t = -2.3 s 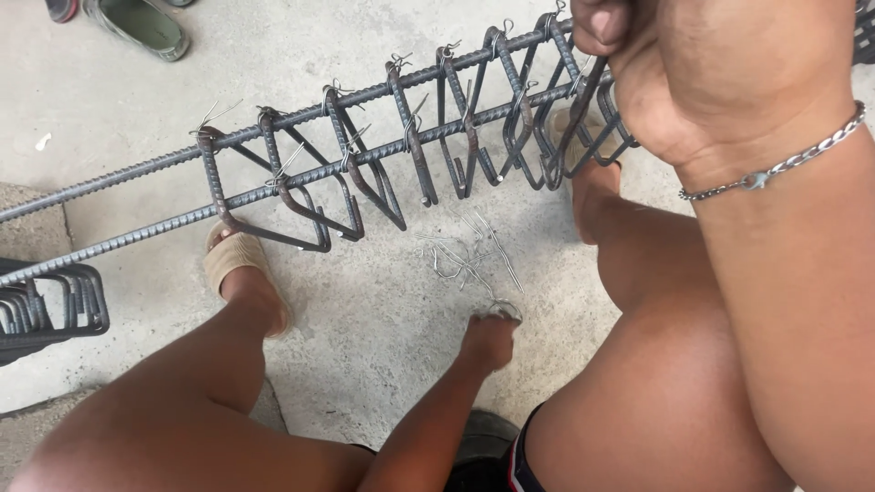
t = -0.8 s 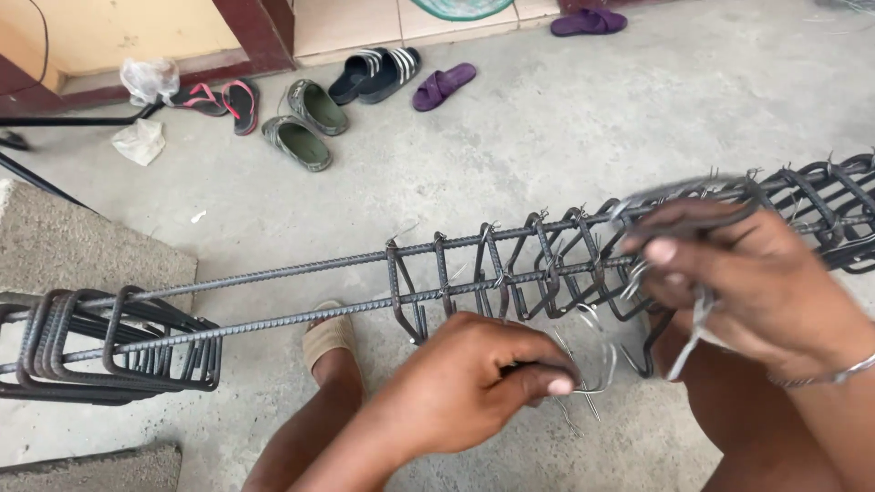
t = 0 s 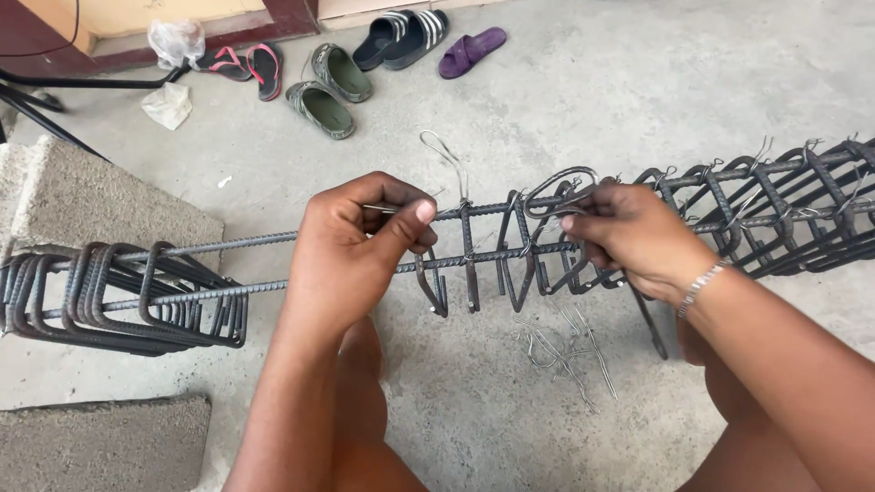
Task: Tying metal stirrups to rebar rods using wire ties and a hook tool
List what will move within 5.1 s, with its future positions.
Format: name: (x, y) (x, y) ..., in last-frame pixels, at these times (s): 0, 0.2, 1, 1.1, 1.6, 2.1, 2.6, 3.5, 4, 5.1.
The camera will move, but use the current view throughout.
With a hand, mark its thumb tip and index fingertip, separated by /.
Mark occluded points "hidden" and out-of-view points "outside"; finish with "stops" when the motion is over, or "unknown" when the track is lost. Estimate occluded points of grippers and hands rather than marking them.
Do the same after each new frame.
steel hook tool with loop handle: (604, 246) (587, 248) (526, 276) (526, 288) (564, 273) (613, 291) (625, 312) (617, 318) (660, 258) (622, 245)
thin folded wire tie: (446, 184) (451, 199) (441, 280) (434, 258) (494, 241) (561, 277) (573, 328) (577, 344) (594, 299) (558, 253)
left hand: (430, 212)/(428, 217) (442, 230)/(438, 232) (419, 277)/(431, 276) (400, 253)/(418, 250) (465, 260)/(465, 254) (537, 278)/(546, 295) (557, 333)/(562, 337) (569, 339)/(574, 377) (559, 321)/(577, 332) (547, 280)/(551, 288)
right hand: (568, 224)/(565, 223) (557, 223)/(554, 216) (516, 264)/(492, 244) (522, 285)/(493, 259) (555, 280)/(542, 245) (589, 300)/(573, 296) (605, 314)/(573, 321) (596, 337)/(602, 345) (612, 265)/(600, 280) (581, 233)/(561, 245)

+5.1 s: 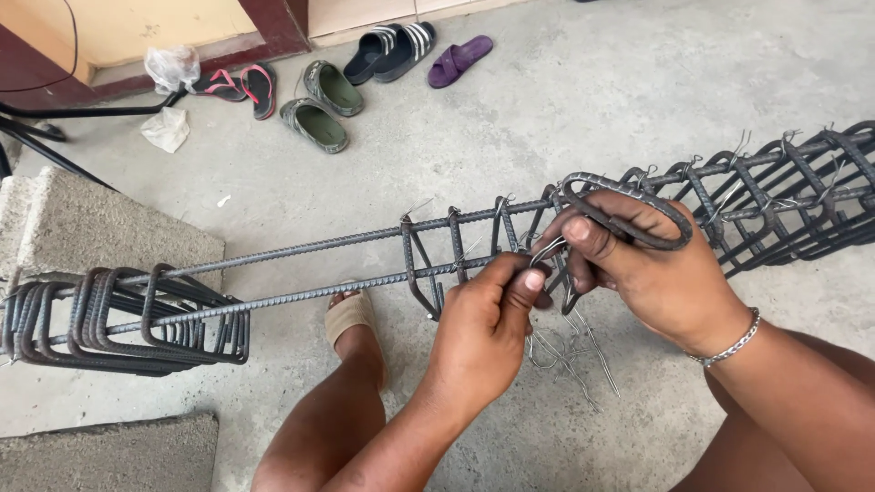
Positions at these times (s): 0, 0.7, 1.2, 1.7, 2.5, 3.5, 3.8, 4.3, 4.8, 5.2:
steel hook tool with loop handle: (608, 239) (647, 230) (661, 227) (593, 232) (555, 262) (560, 227) (556, 218) (545, 200) (523, 193) (508, 213)
thin folded wire tie: (547, 250) (567, 234) (578, 235) (565, 238) (545, 249) (417, 272) (422, 269) (429, 271) (429, 264) (429, 261)
left hand: (538, 278)/(542, 285) (535, 245)/(535, 221) (552, 250)/(551, 242) (553, 288)/(569, 301) (529, 303)/(536, 287) (419, 279)/(420, 275) (422, 266)/(421, 264) (423, 297)/(429, 288) stops
right hand: (568, 229)/(550, 242) (590, 213)/(583, 227) (605, 207)/(592, 218) (545, 249)/(537, 228) (514, 247)/(513, 253) (617, 133)/(554, 173) (618, 135)/(561, 163) (627, 136)/(562, 137) (599, 140)/(546, 134) (582, 156)/(526, 167)

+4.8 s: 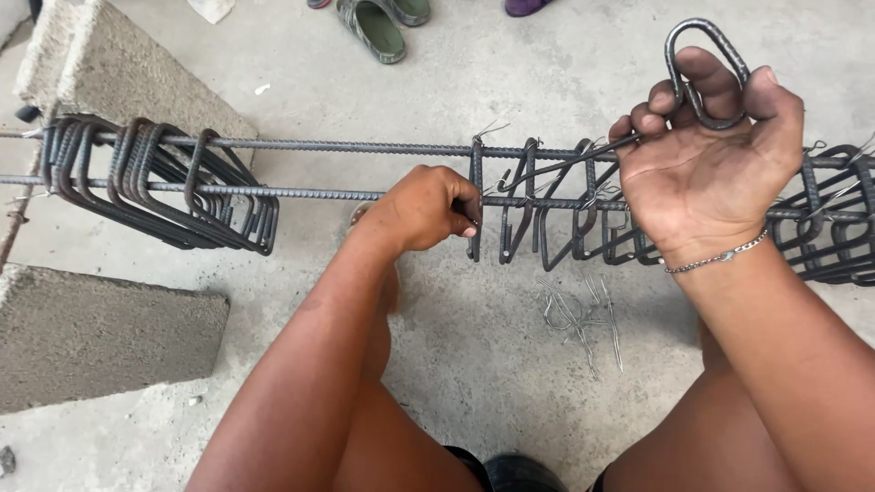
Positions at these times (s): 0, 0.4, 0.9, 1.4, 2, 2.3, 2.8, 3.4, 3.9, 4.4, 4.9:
steel hook tool with loop handle: (643, 130) (627, 145) (556, 219) (486, 293) (486, 327) (472, 330) (464, 326) (477, 331) (545, 320) (572, 341) (604, 360)
rectangular rebar stirrup: (476, 200) (476, 200) (476, 200) (476, 200) (476, 200) (469, 224) (461, 206) (452, 185) (478, 202) (473, 208) (473, 208)
left hand: (467, 234)/(477, 227) (467, 232)/(475, 224) (473, 204)/(473, 196) (477, 179)/(475, 186) (490, 168)/(490, 173) (502, 185)/(500, 185) (502, 187)/(503, 189) (502, 182)/(500, 173) (472, 180)/(461, 134) (365, 142)/(362, 124) (205, 181)/(207, 126)
right hand: (767, 78)/(700, 60) (748, 90)/(673, 91) (549, 264)/(579, 187) (482, 330)/(445, 250) (467, 411)/(391, 382) (454, 431)/(396, 397) (443, 426)/(414, 401) (472, 425)/(460, 409) (557, 360)/(493, 327) (601, 366)/(561, 318) (624, 390)/(574, 358)

